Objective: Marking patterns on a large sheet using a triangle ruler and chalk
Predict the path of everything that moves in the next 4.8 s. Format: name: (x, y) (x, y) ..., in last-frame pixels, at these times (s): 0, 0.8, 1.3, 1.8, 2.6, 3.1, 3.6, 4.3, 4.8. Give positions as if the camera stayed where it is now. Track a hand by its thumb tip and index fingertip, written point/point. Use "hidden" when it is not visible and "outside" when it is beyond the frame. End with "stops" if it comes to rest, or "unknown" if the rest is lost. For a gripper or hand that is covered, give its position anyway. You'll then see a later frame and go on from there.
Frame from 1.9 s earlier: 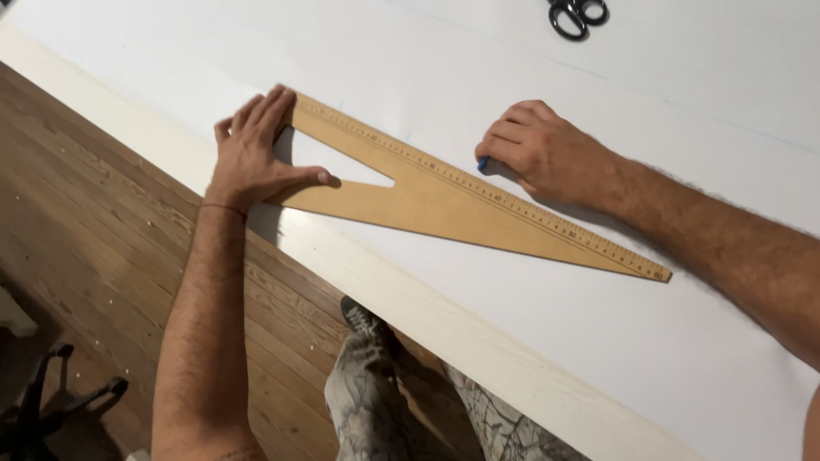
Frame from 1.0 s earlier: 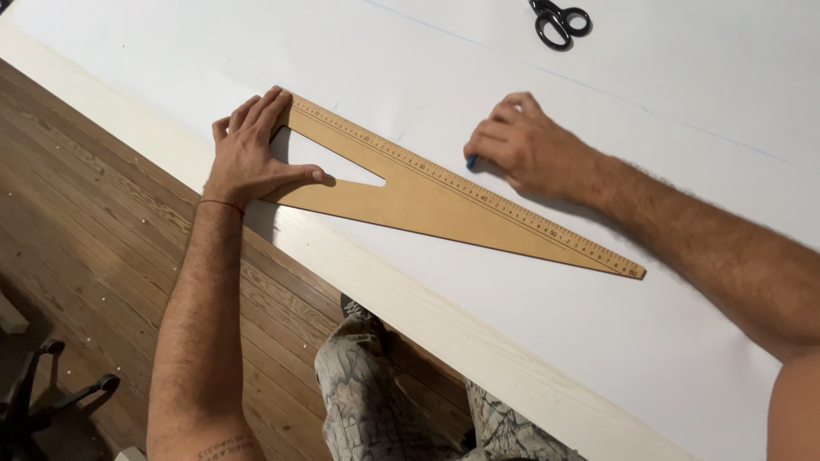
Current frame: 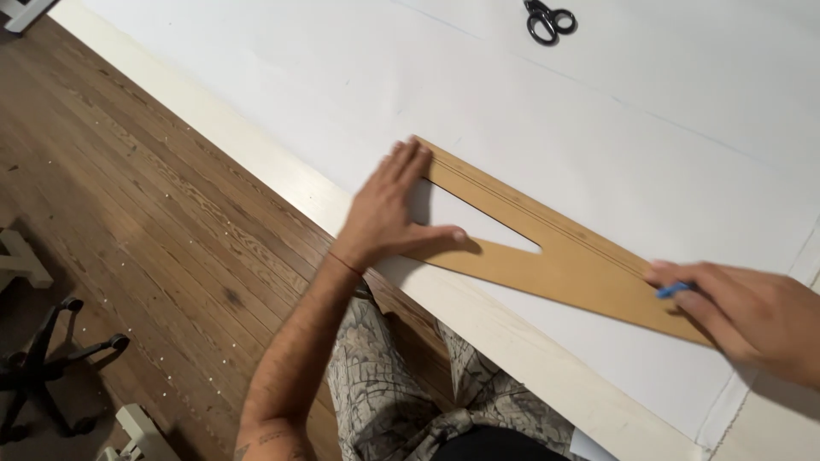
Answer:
wooden triangle ruler: (564, 266) (624, 293) (633, 302) (631, 272) (625, 273) stops
blue tailor's chalk: (674, 291) (756, 345) (779, 361) (754, 312) (534, 178) (529, 177) (535, 175) (533, 172) (559, 154)
left hand: (462, 234)/(424, 144) (514, 269)/(468, 159) (521, 269)/(470, 157) (521, 261)/(468, 152) (517, 264)/(465, 151) (513, 267)/(463, 151) stops
right hand: (679, 297)/(653, 277) (763, 346)/(744, 343) (781, 361)/(757, 359) (774, 326)/(752, 302) (555, 168)/(534, 170) (554, 158)/(530, 168) (543, 172)/(532, 167) (538, 170)/(530, 165) (571, 171)/(563, 149)

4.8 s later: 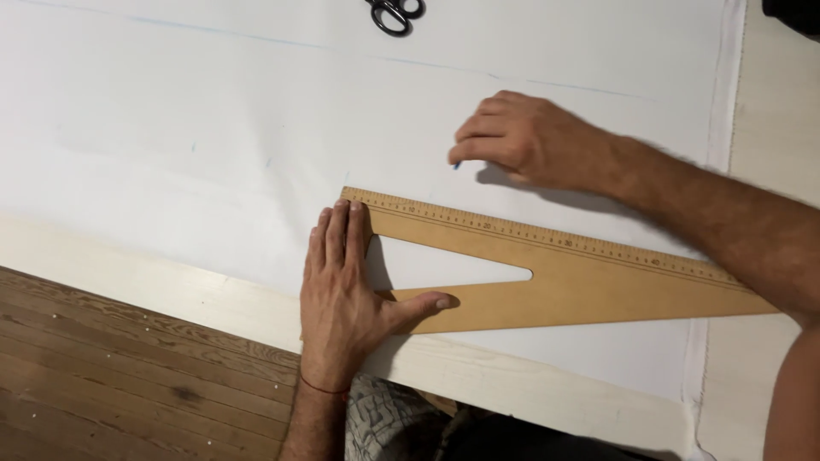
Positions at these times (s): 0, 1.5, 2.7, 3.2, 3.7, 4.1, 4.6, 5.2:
blue tailor's chalk: (456, 165) hidden (665, 213) (626, 215) (622, 220) (619, 224) (614, 228) (656, 190)
right hand: (474, 177)/(458, 160) (527, 211)/(520, 212) (675, 217)/(663, 201) (650, 216)/(616, 229) (632, 230)/(618, 236) (620, 236)/(605, 231) (627, 227)/(611, 219) (673, 185)/(665, 182)

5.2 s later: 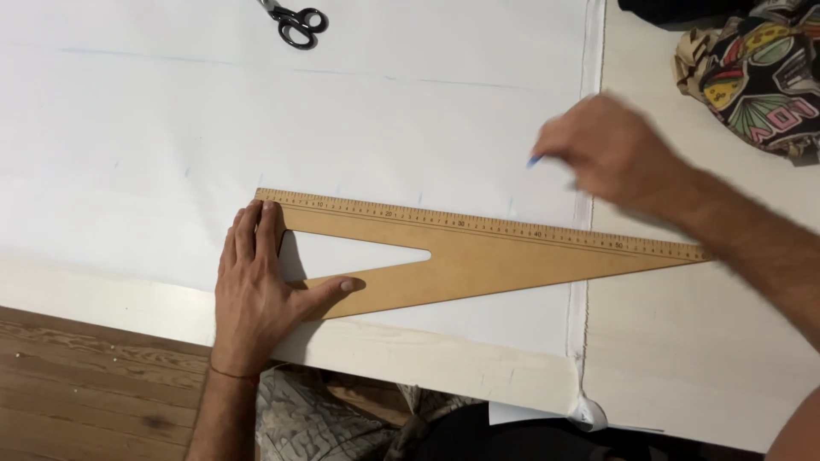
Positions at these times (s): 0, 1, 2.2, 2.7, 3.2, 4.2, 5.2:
wooden triangle ruler: (456, 259) (453, 257) (374, 267) (347, 253) (40, 241) outside outside
blue tailor's chalk: (533, 161) (703, 123) (528, 270) (356, 268) (131, 266) outside outside
left hand: (353, 286)/(268, 200) (355, 288)/(271, 206) (215, 302)/(160, 233) (67, 347)/(67, 340) outside outside outside
right hand: (549, 156)/(537, 153) (709, 114)/(721, 112) (519, 261)/(493, 237) (410, 262)/(390, 244) (127, 273)/(128, 261) outside outside

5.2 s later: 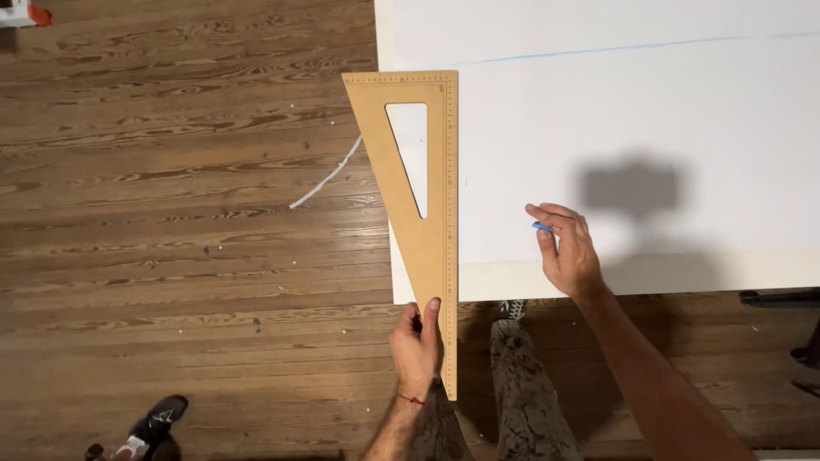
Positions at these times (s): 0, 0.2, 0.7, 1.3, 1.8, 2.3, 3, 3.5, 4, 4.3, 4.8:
blue tailor's chalk: (543, 228) (545, 229) (544, 227) (538, 224) (539, 227) (542, 225) (541, 224) (542, 188) (468, 61) (465, 65) (473, 58)
left hand: (433, 303)/(425, 331) (411, 284)/(391, 302) (453, 120)/(431, 85) (456, 123)/(432, 87) (457, 123)/(430, 86) (459, 123)/(428, 86) (456, 124)/(428, 87) (456, 121)/(429, 86) (449, 125)/(422, 88) stops
right hand: (542, 233)/(539, 216) (543, 234)/(539, 222) (540, 229)/(541, 224) (535, 224)/(537, 221) (535, 228)/(537, 227) (542, 228)/(537, 219) (536, 227)/(538, 223) (542, 193)/(550, 193) (468, 60)/(466, 58) (461, 65)/(459, 58) (472, 55)/(487, 81)

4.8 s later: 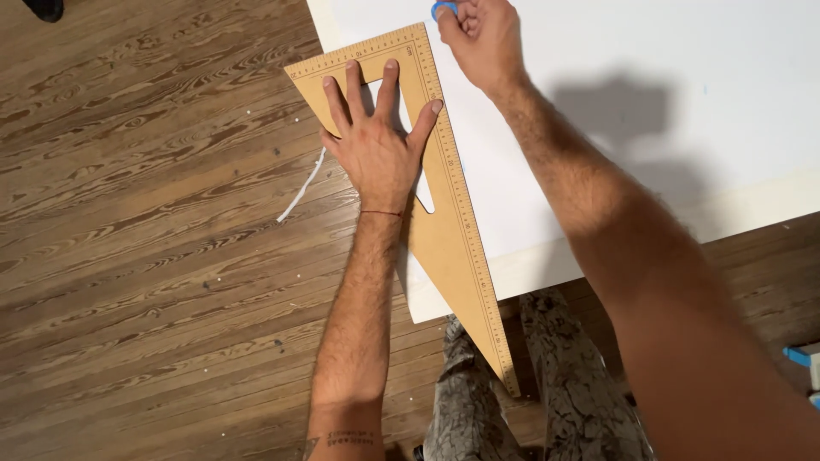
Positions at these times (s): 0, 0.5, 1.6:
right hand: (441, 5)/(467, 35) (439, 14)/(470, 39) (426, 19)/(422, 13)

